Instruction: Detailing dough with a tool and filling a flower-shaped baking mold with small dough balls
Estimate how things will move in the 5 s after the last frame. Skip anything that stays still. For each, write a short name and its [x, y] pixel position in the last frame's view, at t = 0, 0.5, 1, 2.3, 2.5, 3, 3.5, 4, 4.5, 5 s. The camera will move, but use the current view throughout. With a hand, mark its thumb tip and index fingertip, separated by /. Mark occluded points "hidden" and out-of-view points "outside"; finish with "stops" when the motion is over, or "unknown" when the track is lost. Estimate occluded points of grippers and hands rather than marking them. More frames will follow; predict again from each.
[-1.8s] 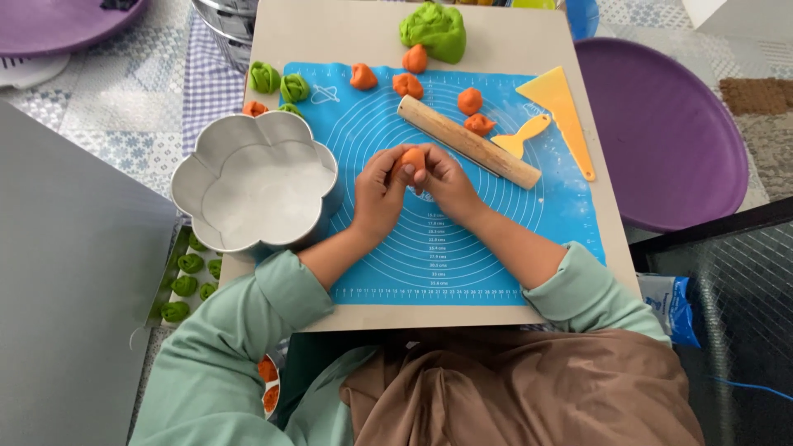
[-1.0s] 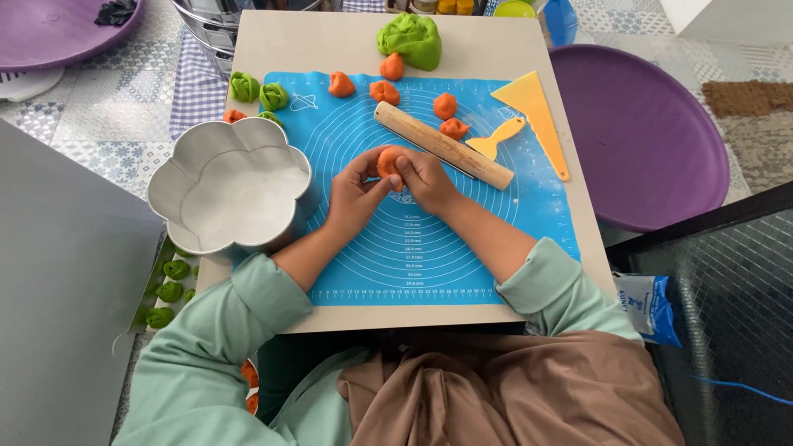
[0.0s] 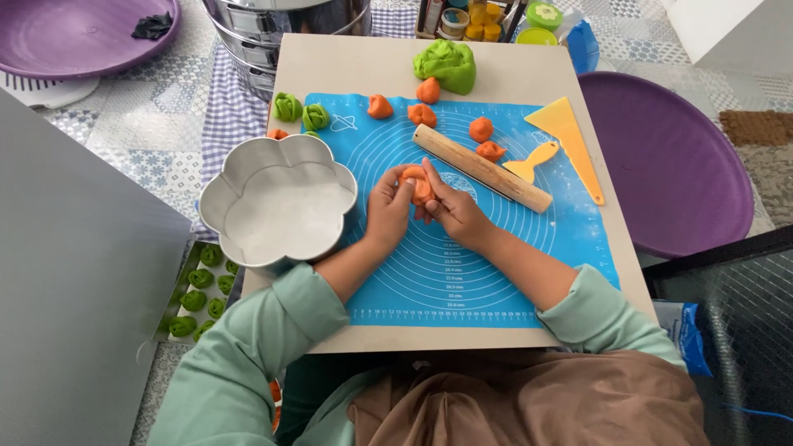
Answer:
orange dough ball: [418, 185] [441, 187] [416, 195] [435, 193] [417, 194] [426, 195] [415, 201] [435, 200] [419, 200] [424, 198]
left hand: [412, 179]/[422, 168] [436, 202]/[432, 166] [412, 189]/[425, 182] [442, 200]/[437, 185] [416, 186]/[431, 188] [440, 199]/[431, 175] [408, 197]/[425, 182] [440, 202]/[439, 177] [408, 186]/[427, 197] [419, 183]/[436, 189]
right hand: [427, 201]/[425, 160] [443, 179]/[433, 147] [420, 221]/[425, 167] [435, 189]/[420, 168] [433, 202]/[419, 162] [429, 203]/[425, 170] [410, 222]/[413, 176] [436, 192]/[419, 175] [430, 201]/[410, 179] [431, 205]/[429, 165]

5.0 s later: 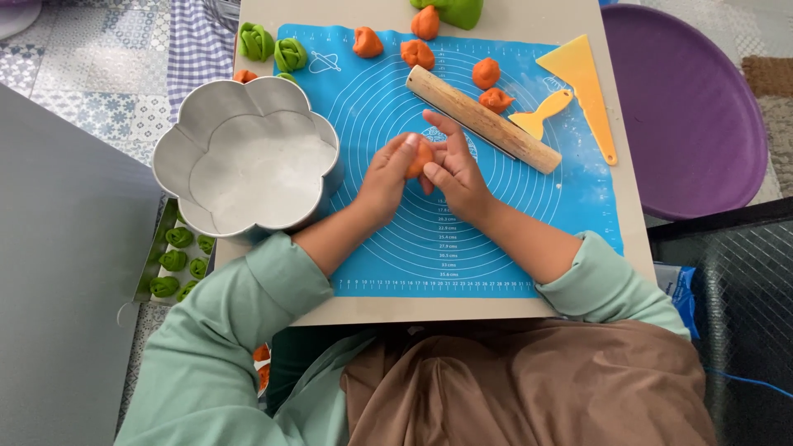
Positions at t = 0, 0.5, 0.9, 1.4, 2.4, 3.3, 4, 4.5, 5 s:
orange dough ball: [419, 156] [396, 153] [414, 172] [403, 156] [413, 179] [416, 173] [424, 173] [421, 167] [427, 180]
left hand: [414, 138]/[434, 145] [414, 136]/[414, 157] [411, 149]/[430, 156] [427, 143]/[428, 150] [423, 151]/[437, 171] [434, 149]/[434, 173] [419, 168]/[434, 140] [435, 172]/[441, 151] [427, 164]/[441, 170]
right hand: [427, 164]/[426, 117] [440, 148]/[433, 120] [434, 146]/[425, 126] [432, 145]/[423, 127] [438, 140]/[428, 124] [444, 139]/[432, 124] stops

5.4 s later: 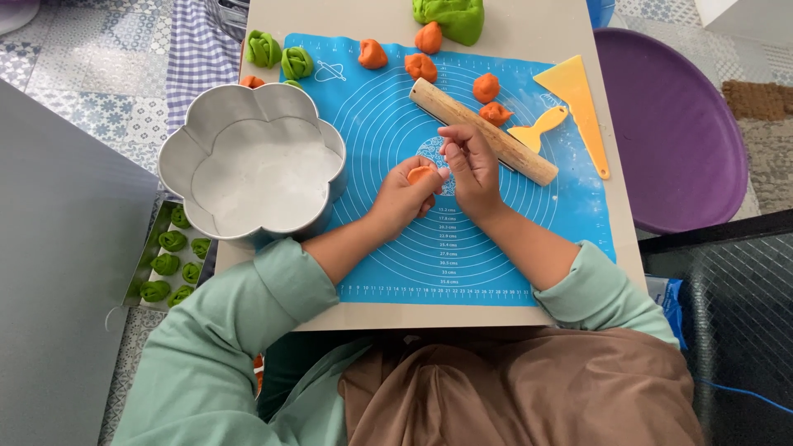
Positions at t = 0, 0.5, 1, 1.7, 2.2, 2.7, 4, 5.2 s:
left hand: [442, 171]/[440, 177] [427, 162]/[440, 168] [421, 159]/[442, 171] [422, 167]/[443, 169] [430, 165]/[437, 161] [412, 149]/[426, 167] [402, 155]/[422, 125] [401, 156]/[395, 120]
right hand: [453, 143]/[439, 133] [452, 145]/[438, 133] [452, 145]/[438, 134] [451, 144]/[438, 131] [452, 144]/[438, 131] [444, 153]/[434, 138] [421, 240]/[442, 262] [411, 155]/[426, 168]

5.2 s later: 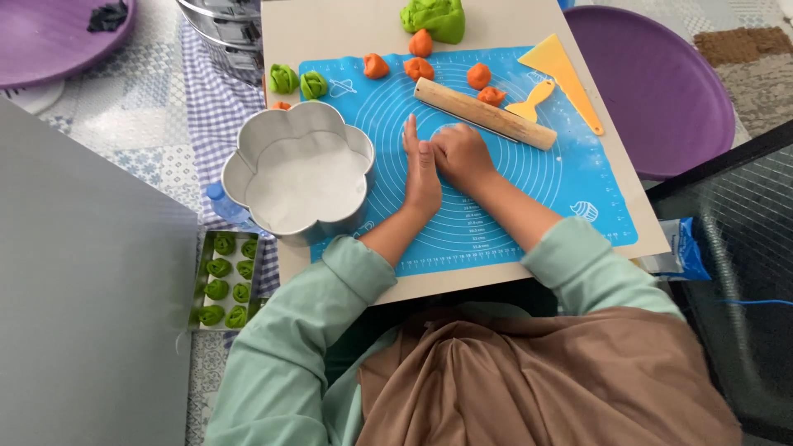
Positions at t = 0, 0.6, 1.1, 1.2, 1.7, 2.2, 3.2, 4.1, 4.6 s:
left hand: [421, 140]/[408, 114] [432, 142]/[421, 113] [488, 183]/[457, 127] [485, 193]/[460, 134] [482, 203]/[454, 141] [492, 221]/[461, 141] [495, 229]/[464, 141] [500, 315]/[537, 261] [501, 314]/[538, 261]
right hand: [426, 143]/[440, 153] [453, 196]/[467, 183] [451, 130]/[459, 116] [451, 123]/[459, 107] [452, 151]/[468, 144] [488, 197]/[500, 180] [458, 138]/[459, 139] [458, 164]/[476, 147] [464, 163]/[471, 163]

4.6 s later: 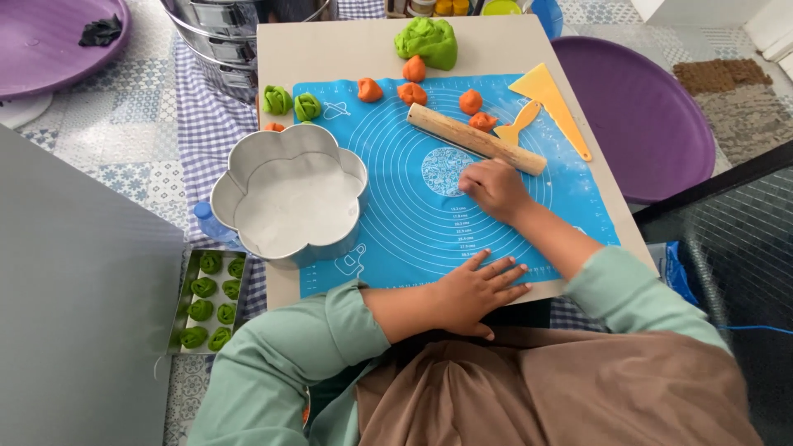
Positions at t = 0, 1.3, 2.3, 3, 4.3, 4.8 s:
right hand: [455, 187]/[461, 186] [389, 163]/[411, 173] [429, 219]/[451, 193] [404, 161]/[419, 165] [360, 167]/[381, 156] [399, 205]/[389, 183]

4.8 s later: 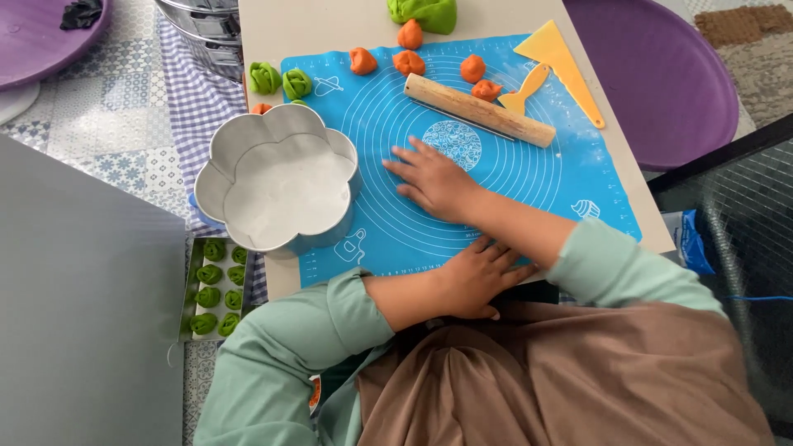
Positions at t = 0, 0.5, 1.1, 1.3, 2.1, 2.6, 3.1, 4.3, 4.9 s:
right hand: [398, 187]/[387, 164] [455, 219]/[466, 208] [381, 181]/[400, 164] [360, 154]/[382, 143] [438, 193]/[460, 187] [413, 197]/[437, 173] [377, 142]/[401, 130] [440, 187]/[449, 168] [395, 157]/[415, 126]

